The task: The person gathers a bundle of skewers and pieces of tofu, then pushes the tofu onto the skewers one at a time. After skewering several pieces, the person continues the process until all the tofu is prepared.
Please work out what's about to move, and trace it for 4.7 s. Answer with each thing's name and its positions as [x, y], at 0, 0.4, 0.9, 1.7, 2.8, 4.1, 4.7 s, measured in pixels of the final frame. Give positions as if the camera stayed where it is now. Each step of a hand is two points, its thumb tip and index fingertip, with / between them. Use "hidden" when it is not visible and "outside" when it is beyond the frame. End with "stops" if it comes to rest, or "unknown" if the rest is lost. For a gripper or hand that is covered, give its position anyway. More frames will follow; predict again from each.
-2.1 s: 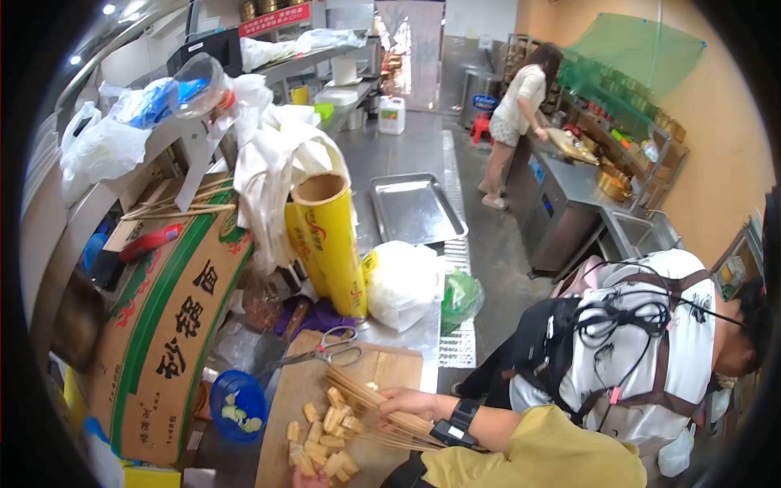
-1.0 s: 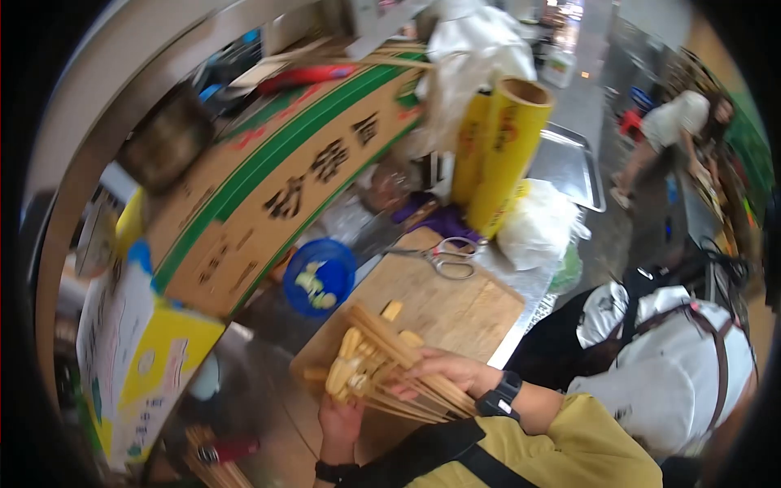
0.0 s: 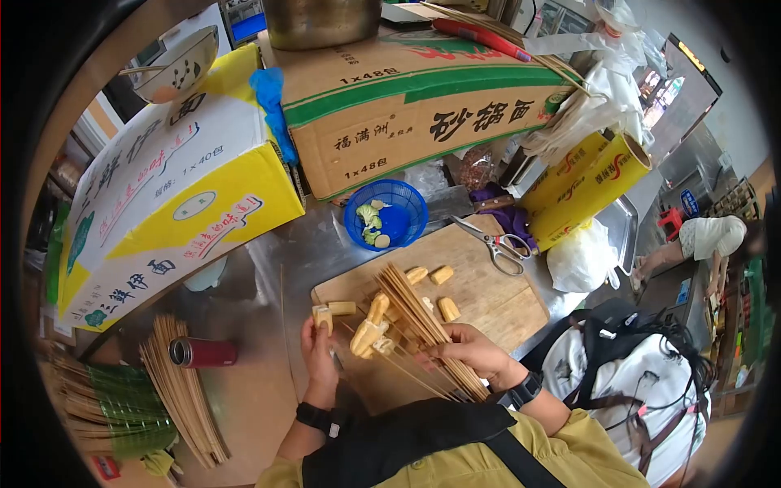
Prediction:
bundle of bamboo skewers: [430, 329] [438, 324] [435, 329] [434, 336] [445, 332] stops
fried tofu piece: [322, 318] [331, 315] [354, 306] [351, 293] [387, 306] [357, 295] [362, 293]
left hand: [323, 325]/[323, 316] [332, 318]/[330, 311] [351, 310]/[353, 299] [352, 299]/[349, 284] [394, 321]/[386, 296] [342, 299]/[350, 283] [349, 296]/[355, 281]
right hand: [432, 351]/[421, 348] [438, 344]/[429, 341] [438, 350]/[430, 339] [434, 365]/[424, 346] [442, 364]/[441, 347] [446, 363]/[435, 346] [447, 366]/[435, 348]

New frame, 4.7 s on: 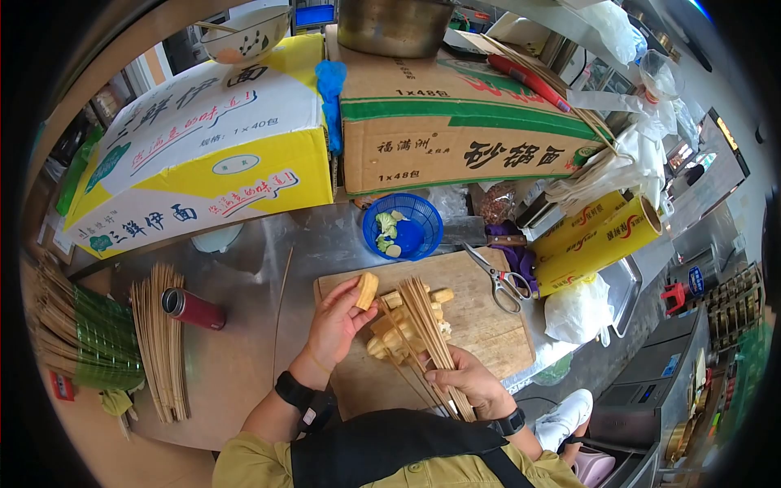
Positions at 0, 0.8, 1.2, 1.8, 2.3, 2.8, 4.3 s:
bundle of bamboo skewers: [434, 346] [433, 349] [435, 351] [437, 350] [450, 347] stops
fried tofu piece: [366, 290] [361, 291] [357, 294] [372, 291] [408, 319] [401, 324] hidden
fried tofu piece: hidden hidden hidden [395, 301] [395, 301] [384, 296] [409, 328]
left hand: [354, 290]/[362, 278] [376, 298]/[369, 278] [372, 300]/[367, 281] [363, 293]/[370, 276] [380, 306]/[384, 289] [381, 302]/[383, 287] [374, 303]/[376, 291]
right hand: [429, 378]/[421, 359] [429, 376]/[421, 352] [429, 381]/[426, 361] [428, 383]/[430, 367] [441, 375]/[442, 361] [446, 374]/[441, 359] [440, 380]/[439, 365]

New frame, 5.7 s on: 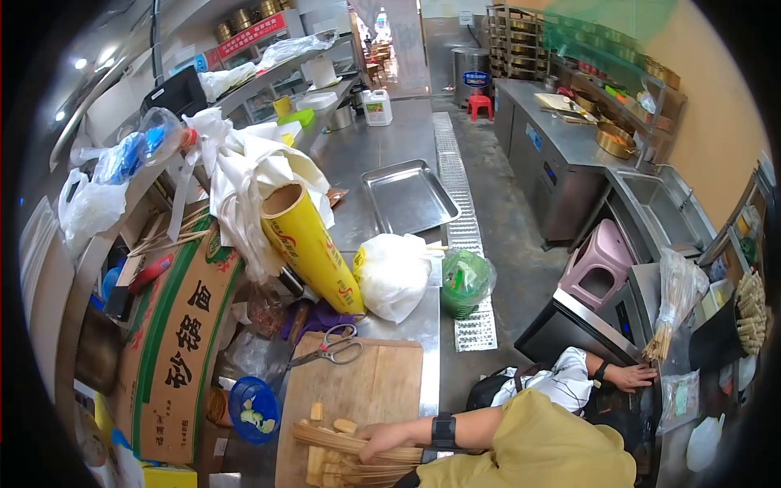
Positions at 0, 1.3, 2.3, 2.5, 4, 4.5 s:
bundle of bamboo skewers: [356, 448] [383, 392] [371, 410] [371, 410] [345, 441] [342, 431]
fried tofu piece: hidden hidden [333, 420] [316, 415] [293, 438] [312, 441]
left hand: outside/[324, 480] [337, 447]/[327, 444] [336, 429]/[333, 415] [312, 417]/[311, 404] [300, 445]/[290, 431] [309, 437]/[304, 426]
right hand: [363, 459]/[355, 458] [378, 401]/[375, 398] [373, 426]/[362, 421] [373, 429]/[364, 424] [349, 458]/[350, 451] [352, 447]/[351, 444]

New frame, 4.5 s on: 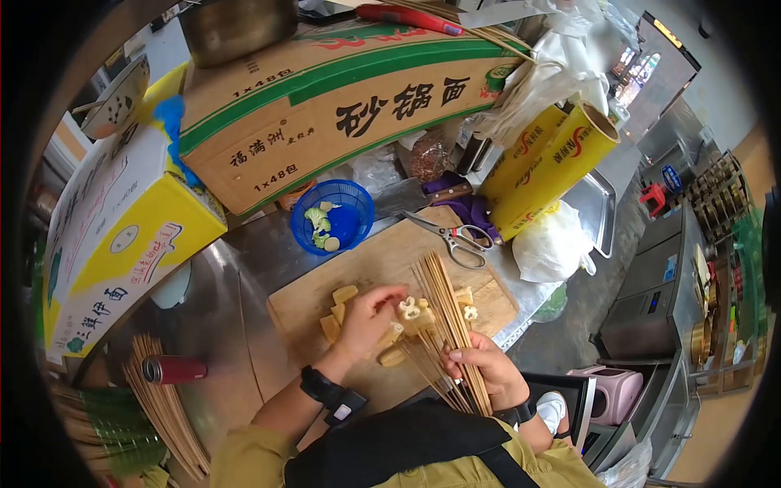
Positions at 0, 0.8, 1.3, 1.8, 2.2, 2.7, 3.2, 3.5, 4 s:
bundle of bamboo skewers: [456, 333] [438, 342] [434, 341] [427, 337] [423, 339] [440, 338] [431, 340] [432, 341] [421, 346]
fried tofu piece: [345, 294] [354, 285] [358, 283] [346, 275] [356, 286] [394, 317] [387, 323] [385, 326] hidden
fried tofu piece: hidden hidden hidden hidden hidden [335, 315] [335, 315] [337, 318] [338, 291]
left hand: [395, 303]/[403, 288] [350, 289]/[355, 275] [357, 286]/[360, 272] [351, 284]/[350, 265] [360, 297]/[357, 270] [396, 330]/[398, 304] [341, 314]/[346, 293] [333, 323]/[345, 306] [349, 303]/[346, 281]
right hand: [452, 355]/[448, 350] [433, 366]/[428, 355] [427, 371]/[428, 359] [421, 368]/[424, 361] [418, 369]/[421, 361] [430, 359]/[430, 346] [435, 363]/[428, 362] [426, 366]/[427, 363] [415, 375]/[417, 373]

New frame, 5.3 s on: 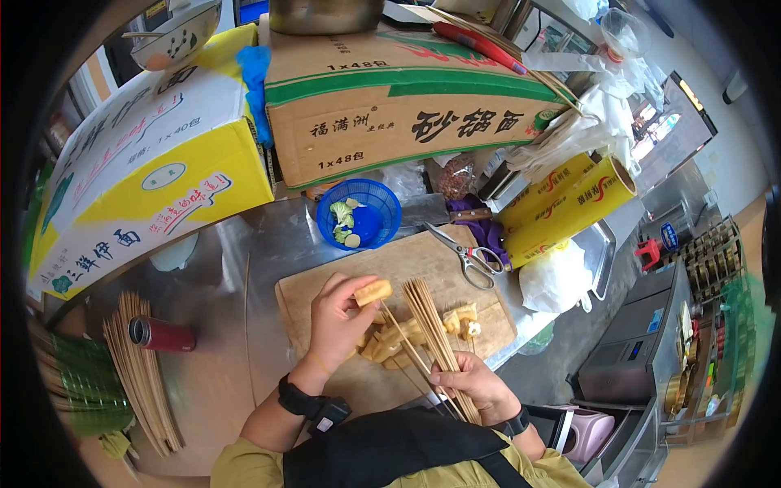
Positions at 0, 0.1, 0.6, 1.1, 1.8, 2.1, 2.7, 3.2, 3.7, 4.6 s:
bundle of bamboo skewers: [439, 348] [441, 347] [470, 336] [464, 337] [445, 343] [448, 342] [461, 339] [472, 337] [470, 336] [461, 341]
fried tofu piece: [372, 293] [381, 300] [431, 312] [418, 322] hidden hidden hidden hidden hidden hidden
fried tofu piece: [376, 315] [376, 315] [376, 315] [356, 288] [369, 292] [379, 295] [417, 305] [420, 307] hidden hidden
fried tofu piece: hidden hidden hidden [338, 333] hidden hidden hidden [337, 314] [404, 282] [396, 275]
left hand: [379, 304]/[378, 280] [383, 309]/[384, 285] [378, 307]/[383, 286] [356, 294]/[359, 280] [354, 287]/[367, 276] [373, 301]/[376, 280] [381, 313]/[382, 293] [338, 323]/[341, 305] [391, 278]/[404, 269] [389, 280]/[389, 257]
right hand: [431, 380]/[433, 377] [433, 378]/[434, 375] [462, 353]/[460, 348] [452, 367]/[449, 352] [437, 379]/[439, 364] [439, 377]/[443, 361] [451, 362]/[454, 347] [464, 361]/[459, 348] [460, 366]/[456, 345] [451, 374]/[454, 355]

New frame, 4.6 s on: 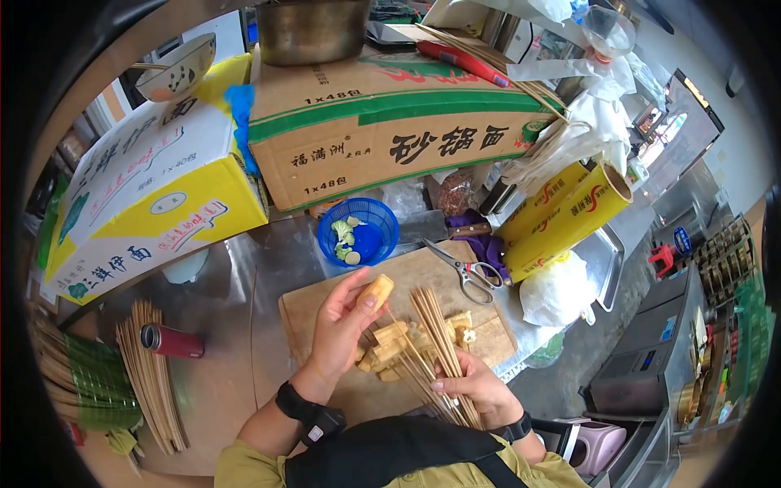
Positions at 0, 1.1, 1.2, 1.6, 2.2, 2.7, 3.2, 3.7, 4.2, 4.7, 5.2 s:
bundle of bamboo skewers: [444, 355] [456, 351] [460, 351] [449, 353] [446, 355] [459, 352] [452, 353] [450, 355] [450, 354] [471, 355] [445, 358]
fried tofu piece: [376, 292] [416, 323] [419, 318] [403, 327] hidden hidden hidden hidden hidden hidden hidden
fried tofu piece: hidden hidden hidden hidden [331, 325] [389, 307] [372, 290] [379, 295] [382, 303] [420, 333] [383, 341]
left hand: [370, 296]/[373, 274] [411, 334]/[414, 310] [414, 331]/[418, 309] [392, 334]/[393, 307] [336, 327]/[338, 313] [385, 304]/[393, 294] [373, 299]/[373, 279] [385, 309]/[383, 281] [385, 316]/[384, 288] [419, 345]/[424, 323] [340, 353]/[340, 335]
right hand: [433, 387]/[437, 369] [442, 380]/[446, 361] [447, 373]/[449, 355] [452, 374]/[444, 371] [433, 374]/[434, 367] [448, 374]/[448, 367] [439, 380]/[439, 375] [436, 381]/[437, 379] [436, 381]/[437, 378] [458, 369]/[456, 365] [443, 378]/[436, 380]

